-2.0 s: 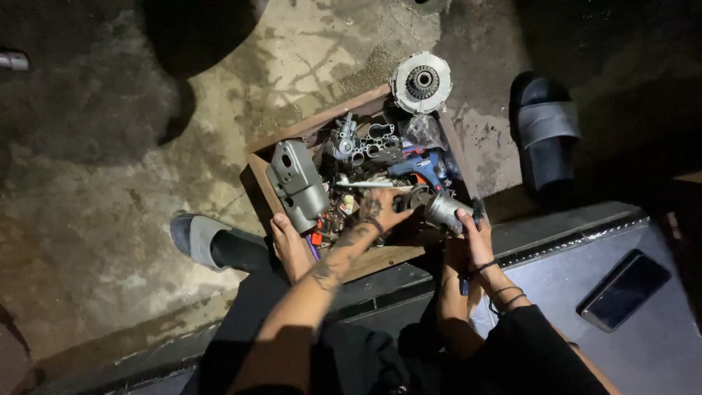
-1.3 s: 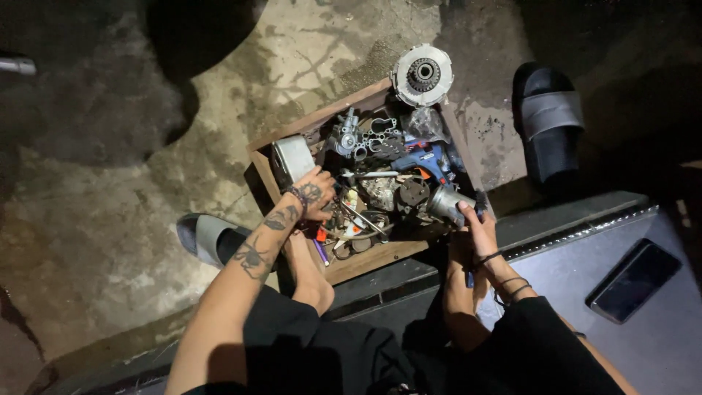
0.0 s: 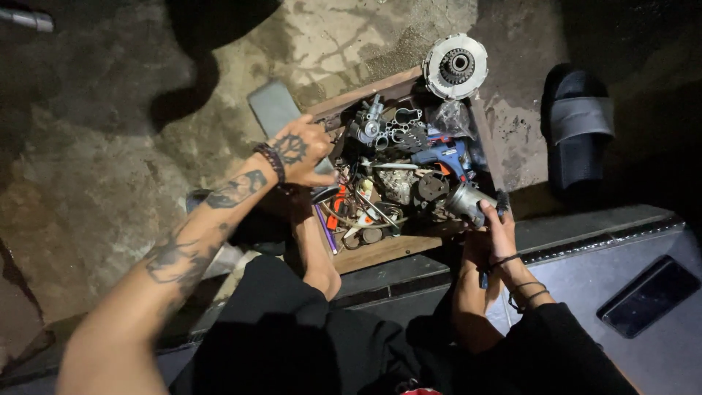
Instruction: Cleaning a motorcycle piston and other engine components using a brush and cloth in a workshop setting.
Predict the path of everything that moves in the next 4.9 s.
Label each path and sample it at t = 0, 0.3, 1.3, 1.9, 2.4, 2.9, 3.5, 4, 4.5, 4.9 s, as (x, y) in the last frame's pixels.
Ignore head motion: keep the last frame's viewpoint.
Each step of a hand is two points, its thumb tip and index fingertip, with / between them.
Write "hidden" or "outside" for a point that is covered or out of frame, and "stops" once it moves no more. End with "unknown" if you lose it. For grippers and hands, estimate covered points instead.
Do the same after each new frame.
grey metal engine cover: (287, 129) (307, 133) (317, 162) stops
silver carburetor: (369, 123) (369, 123) (369, 123) (360, 121) (325, 133) (348, 117) (350, 119) stops
dark metal chain: (411, 138) (411, 138) (411, 138) (411, 138) (411, 138) (411, 138) (411, 138) (414, 153) (407, 183) (402, 178)
left hand: (334, 179)/(318, 156) (347, 185)/(329, 165) (352, 171)/(337, 162) (370, 140)/(343, 116) (327, 148)/(298, 123) (355, 136)/(326, 111) (360, 138)/(331, 115) (402, 164)/(411, 145) (397, 208)/(405, 178) (393, 145)/(396, 126)

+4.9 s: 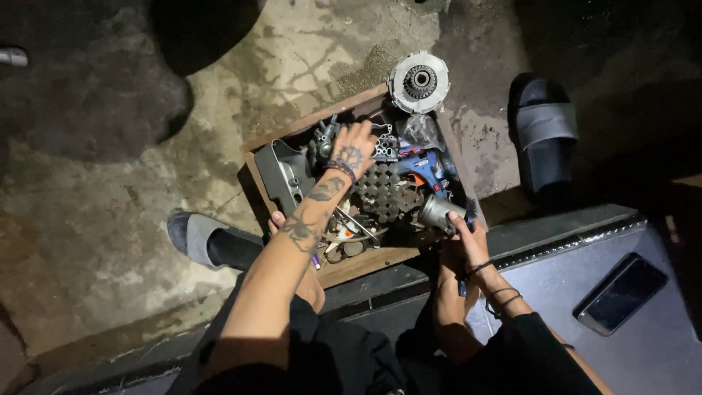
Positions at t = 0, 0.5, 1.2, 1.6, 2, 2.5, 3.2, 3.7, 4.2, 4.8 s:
silver piston: (441, 214) (441, 215) (458, 204) stops
dark metal chain: (380, 192) (380, 192) (363, 176) (362, 165) (356, 166) (354, 159) (356, 157) (374, 146) stops
round metal pump part: (407, 201) (407, 201) (407, 201) (407, 201) (407, 201) (407, 201) (407, 201) (407, 201) (405, 198) (372, 232)
left hand: (369, 161)/(370, 143) (345, 128)/(343, 133) (395, 181)/(391, 182) (371, 157)/(370, 158) (388, 190)/(386, 193) (360, 169)/(360, 169) (360, 169)/(356, 170) (394, 178)/(389, 179) (418, 198)/(420, 195) (357, 232)/(370, 227)
right hand: (448, 210)/(454, 222) (448, 210)/(452, 221) (484, 199)/(449, 217) stops

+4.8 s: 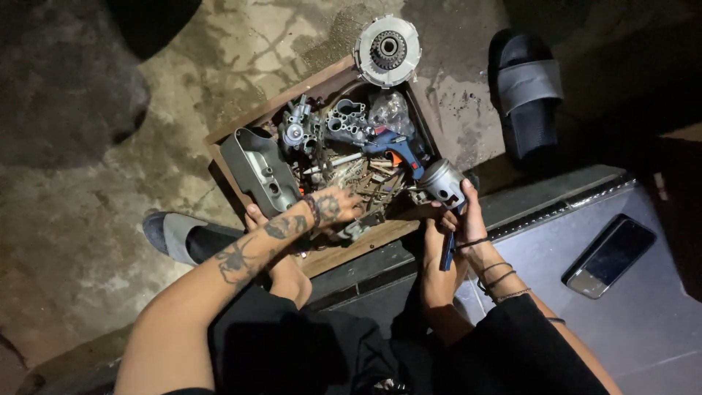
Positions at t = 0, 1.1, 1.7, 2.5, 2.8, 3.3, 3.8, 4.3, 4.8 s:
silver piston: (443, 184) (458, 183) (457, 181) stops
round metal pump part: (353, 222) (325, 223) stops
blue glue gun: (394, 146) (382, 164) (368, 151) (378, 148) (388, 152) (385, 159) stops
left hand: (343, 218)/(357, 212) (382, 183)/(385, 185) (362, 171)/(358, 174) (380, 166)/(376, 169) (388, 159)/(395, 159) (390, 219)/(387, 217) (262, 170)/(232, 180) (254, 176)/(242, 180) (335, 194)/(318, 195)
right hand: (471, 180)/(432, 200) (484, 179)/(449, 197) (483, 180)/(452, 196) (484, 176)/(452, 192) (481, 177)/(452, 194) (481, 175)/(451, 193) (479, 171)/(449, 191) (476, 173)/(442, 196) (479, 175)/(451, 193)

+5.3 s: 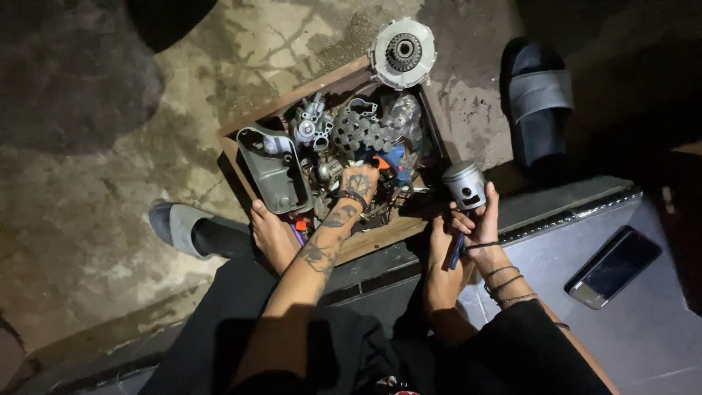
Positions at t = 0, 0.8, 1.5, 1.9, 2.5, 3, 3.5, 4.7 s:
silver piston: (465, 185) (465, 184) (467, 186) (467, 186) (466, 188) (470, 189) (469, 188) (390, 345)
blue-handled brush: (458, 239) (457, 238) (463, 239) (462, 238) (462, 240) (465, 242) (465, 241) outside
clear plastic bag: (404, 114) (404, 114) (404, 114) (413, 114) (396, 121) (400, 123) (346, 148) (282, 260)
left hand: (369, 178)/(368, 181) (362, 179)/(361, 176) (333, 175)/(333, 166) (395, 150)/(405, 140) (369, 128)/(365, 128) (374, 135)/(373, 130) (328, 170)/(323, 158) (367, 324)/(413, 279)
right hand: (492, 183)/(461, 200) (495, 183)/(458, 201) (496, 182)/(462, 198) (493, 189)/(459, 202) (495, 185)/(450, 207) (499, 185)/(453, 207) (498, 183)/(455, 205) outside/(538, 358)

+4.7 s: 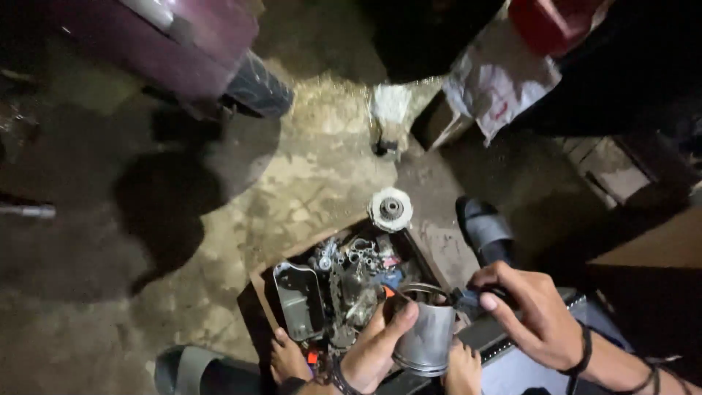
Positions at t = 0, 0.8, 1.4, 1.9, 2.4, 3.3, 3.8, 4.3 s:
silver piston: (422, 331) (401, 324) (407, 324) (408, 331) (391, 341) (408, 348) (410, 324) (419, 301)
blue-handled brush: (491, 300) (478, 337) (481, 324) (491, 342) (507, 282) (492, 312) (495, 318) (481, 311)
left hand: (409, 307)/(426, 300) (379, 308)/(389, 317) (371, 293)/(386, 278) (379, 291)/(416, 287) (374, 282)/(436, 314) (485, 370)/(480, 360) (371, 282)/(420, 278) (401, 329)/(409, 278)
right hand: (485, 299)/(477, 289) (440, 357)/(465, 366) (449, 337)/(470, 343) (469, 355)/(498, 369) (497, 282)/(500, 280) (483, 313)/(487, 312) (473, 356)/(471, 299) (446, 335)/(437, 267)

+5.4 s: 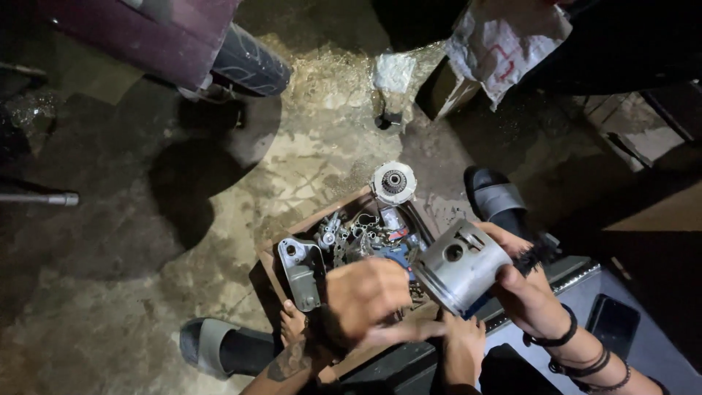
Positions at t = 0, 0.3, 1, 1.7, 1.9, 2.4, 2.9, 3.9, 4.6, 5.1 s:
silver piston: (460, 267) (438, 306) (426, 289) (419, 293) (427, 306) (406, 293) (410, 306) (401, 306) (426, 327) (422, 331)
blue-handled brush: (516, 274) (511, 304) (503, 282) (488, 319) (552, 253) (482, 303) (479, 315) (462, 321) (480, 323) (482, 326)
left hand: (440, 317)/(415, 284) (404, 292)/(439, 259) (425, 337)/(416, 248) (408, 338)/(414, 260) (409, 352)/(425, 274) (421, 357)/(419, 259) (422, 369)/(418, 264) (415, 282)/(407, 263) (441, 347)/(430, 285) (436, 347)/(442, 304)
right hand: (503, 277)/(464, 230) (472, 336)/(443, 256) (482, 306)/(498, 297) (481, 326)/(500, 313) (541, 269)/(569, 248) (471, 313)/(472, 295) (479, 326)/(470, 306) (504, 334)/(476, 321) (484, 337)/(482, 319) (476, 338)/(481, 331)

